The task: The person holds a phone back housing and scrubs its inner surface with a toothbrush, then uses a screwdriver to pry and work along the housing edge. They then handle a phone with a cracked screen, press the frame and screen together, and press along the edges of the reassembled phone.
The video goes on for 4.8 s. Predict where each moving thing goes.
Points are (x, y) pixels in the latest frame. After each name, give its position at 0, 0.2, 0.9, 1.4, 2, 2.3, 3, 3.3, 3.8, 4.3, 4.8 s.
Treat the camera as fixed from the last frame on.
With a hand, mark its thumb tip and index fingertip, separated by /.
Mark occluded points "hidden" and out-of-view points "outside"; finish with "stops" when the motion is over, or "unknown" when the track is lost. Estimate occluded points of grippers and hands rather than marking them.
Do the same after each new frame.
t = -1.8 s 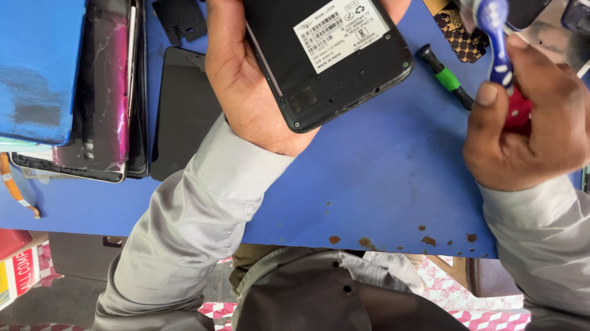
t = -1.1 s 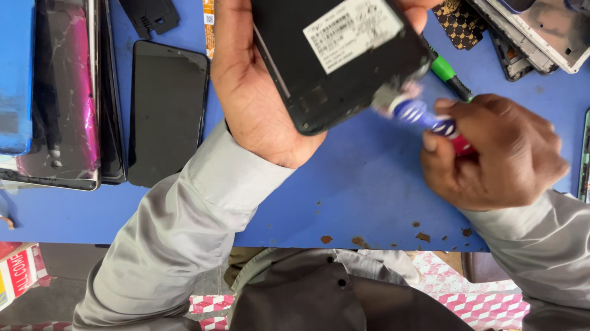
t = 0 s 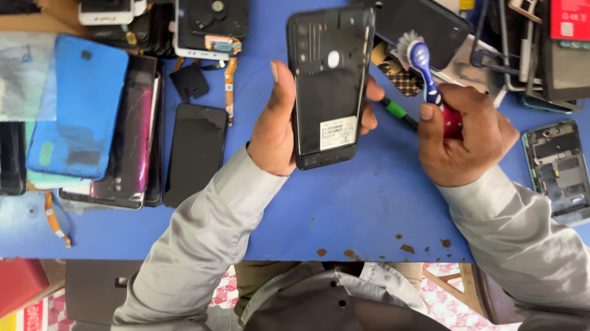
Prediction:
black phone body with white label: (329, 87) (347, 114) (327, 120) (313, 114) (344, 109) (357, 113) (368, 103) (343, 95) (339, 114) (300, 92) (297, 89)
blue and red toothbrush: (431, 94) (394, 117) (369, 120) (340, 136) (389, 111) (398, 98) (383, 144) (396, 96) (366, 128) (452, 59) (427, 54)
left hand: (267, 70)/(356, 74) (297, 91)/(371, 103) (288, 106)/(348, 86) (282, 126)/(322, 98) (360, 158)/(347, 60) (362, 173)/(351, 67) (357, 158)/(363, 61) (327, 133)/(355, 69) (303, 118)/(359, 99) (300, 55)/(312, 63) (292, 57)/(273, 76)
right hand: (423, 98)/(443, 96) (402, 117)/(423, 107) (374, 132)/(394, 113) (357, 144)/(378, 123) (386, 122)/(400, 98) (401, 110)/(414, 82) (384, 138)/(393, 117) (400, 113)/(412, 74) (373, 135)/(382, 109) (452, 71)/(459, 48) (430, 68)/(432, 49)

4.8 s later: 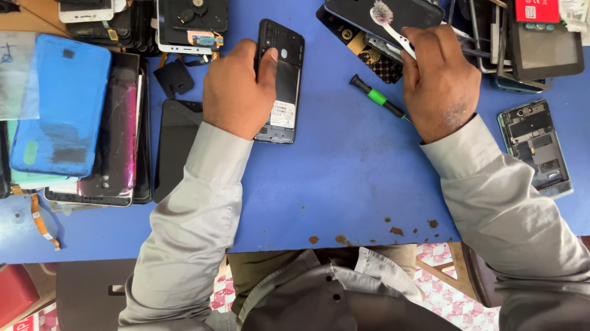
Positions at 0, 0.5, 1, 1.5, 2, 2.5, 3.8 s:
black phone body with white label: (281, 83) (280, 82) (274, 97) (278, 94) (275, 86) hidden (268, 69)
blue and red toothbrush: (404, 42) (420, 64) (378, 92) (389, 90) (406, 88) (410, 115) (374, 72)
dark phone back housing with purple rim: (392, 14) (365, 12) (328, 55) (335, 49) (343, 50) (343, 49) (359, 62)
left hand: (275, 51)/(258, 71) (271, 52)/(251, 57) (260, 55)/(246, 54) (267, 47)/(246, 48) (260, 41)/(241, 41) (243, 27)/(306, 13) (280, 48)/(335, 23)
right hand: (408, 56)/(408, 38) (420, 60)/(420, 48) (392, 88)/(379, 78) (394, 79)/(392, 75) (399, 74)/(404, 72) (387, 87)/(405, 96) (375, 91)/(383, 57)

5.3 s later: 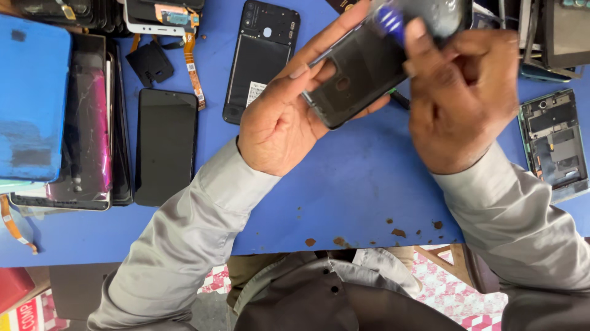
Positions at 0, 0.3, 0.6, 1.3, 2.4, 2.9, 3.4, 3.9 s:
blue and red toothbrush: (398, 29) (354, 83) (342, 92) (347, 131) (358, 79) (355, 86) (342, 114) (368, 73)
dark phone back housing with purple rim: (373, 55) (393, 46) (393, 47) (374, 50) (349, 28) outside (360, 9) outside
left hand: (302, 74)/(348, 24) (306, 65)/(357, 27) (296, 61)/(352, 24) (270, 52)/(347, 22) (287, 43)/(327, 30) (285, 50)/(321, 32) (291, 51)/(320, 22) (294, 63)/(322, 15)
right hand: (417, 80)/(393, 50) (386, 97)/(365, 69) (380, 107)/(352, 85) (353, 137)/(323, 121) (376, 86)/(399, 106) (370, 90)/(373, 90) (361, 114)/(350, 107) (384, 94)/(375, 82)

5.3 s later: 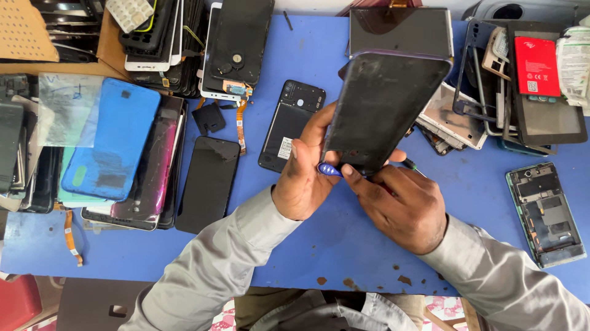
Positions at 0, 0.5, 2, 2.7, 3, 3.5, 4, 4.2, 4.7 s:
blue and red toothbrush: (337, 172) (375, 163) (328, 181) (400, 138) (394, 144) (379, 135) (370, 170) (393, 123) (381, 156)
dark phone back housing with purple rim: (380, 110) (345, 103) (338, 104) (340, 102) (350, 108) (367, 130) (371, 119) (369, 126) (373, 139)
left hand: (288, 149)/(361, 99) (290, 140)/(354, 100) (289, 128)/(353, 112) (296, 117)/(346, 99) (303, 113)/(353, 122) (317, 131)/(357, 148) (325, 130)/(368, 131) (324, 131)/(372, 127) (315, 143)/(363, 113)
right hand: (360, 190)/(347, 170) (383, 177)/(369, 162) (352, 201)/(335, 183) (388, 153)/(383, 142) (381, 144)/(407, 130) (387, 149)/(393, 146) (381, 178)/(359, 168) (407, 142)/(393, 127) (388, 162)/(371, 155)

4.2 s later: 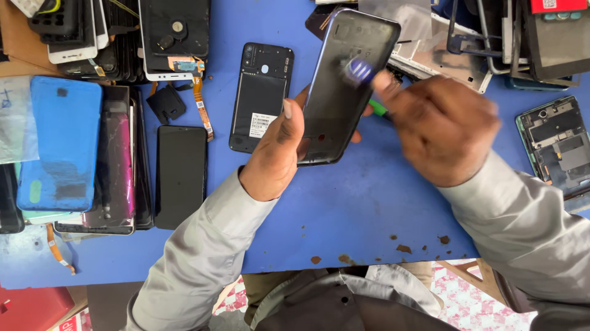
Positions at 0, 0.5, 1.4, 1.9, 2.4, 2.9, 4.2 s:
blue and red toothbrush: (373, 78) (364, 120) (389, 50) (381, 61) (373, 72) (345, 115) (390, 102)
dark phone back housing with purple rim: (343, 87) (349, 102) (329, 88) (326, 88) (322, 85) (321, 82) (351, 120)
left hand: (285, 104)/(351, 87) (273, 121)/(339, 70) (290, 116)/(317, 50) (305, 120)/(311, 61) (297, 107)/(317, 76) (301, 98)/(316, 68) (317, 117)/(337, 101)
right hand: (393, 98)/(373, 84) (375, 125)/(351, 121) (437, 86)/(410, 63) (442, 85)/(413, 56) (363, 112)/(392, 130) (380, 120)/(385, 131) (392, 104)/(379, 90)

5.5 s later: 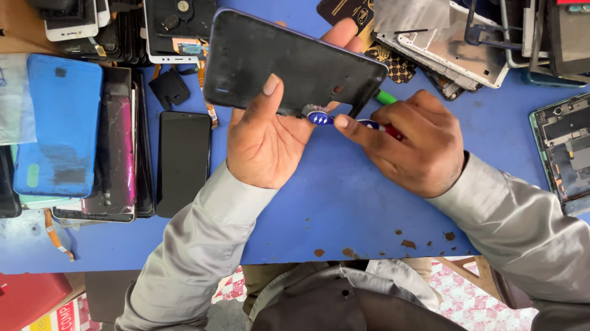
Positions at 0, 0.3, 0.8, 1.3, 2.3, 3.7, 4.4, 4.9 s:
blue and red toothbrush: (360, 123) (377, 112) (390, 76) (391, 93) (390, 94) (375, 110) (406, 24) (373, 63)
dark phone back housing with purple rim: (293, 68) (285, 85) (279, 94) (285, 98) (285, 97) (349, 96) (311, 58) (296, 48)
left hand: (276, 80)/(293, 30) (257, 95)/(286, 35) (264, 124)/(274, 61) (244, 130)/(278, 62) (238, 134)/(278, 62) (316, 142)/(342, 48) (289, 93)/(278, 25) (260, 73)/(253, 9)
right hand: (364, 128)/(351, 124) (382, 116)/(363, 110) (423, 96)/(402, 75) (433, 114)/(402, 92) (425, 107)/(399, 92) (384, 120)/(363, 102) (445, 84)/(419, 43) (408, 100)/(381, 70)

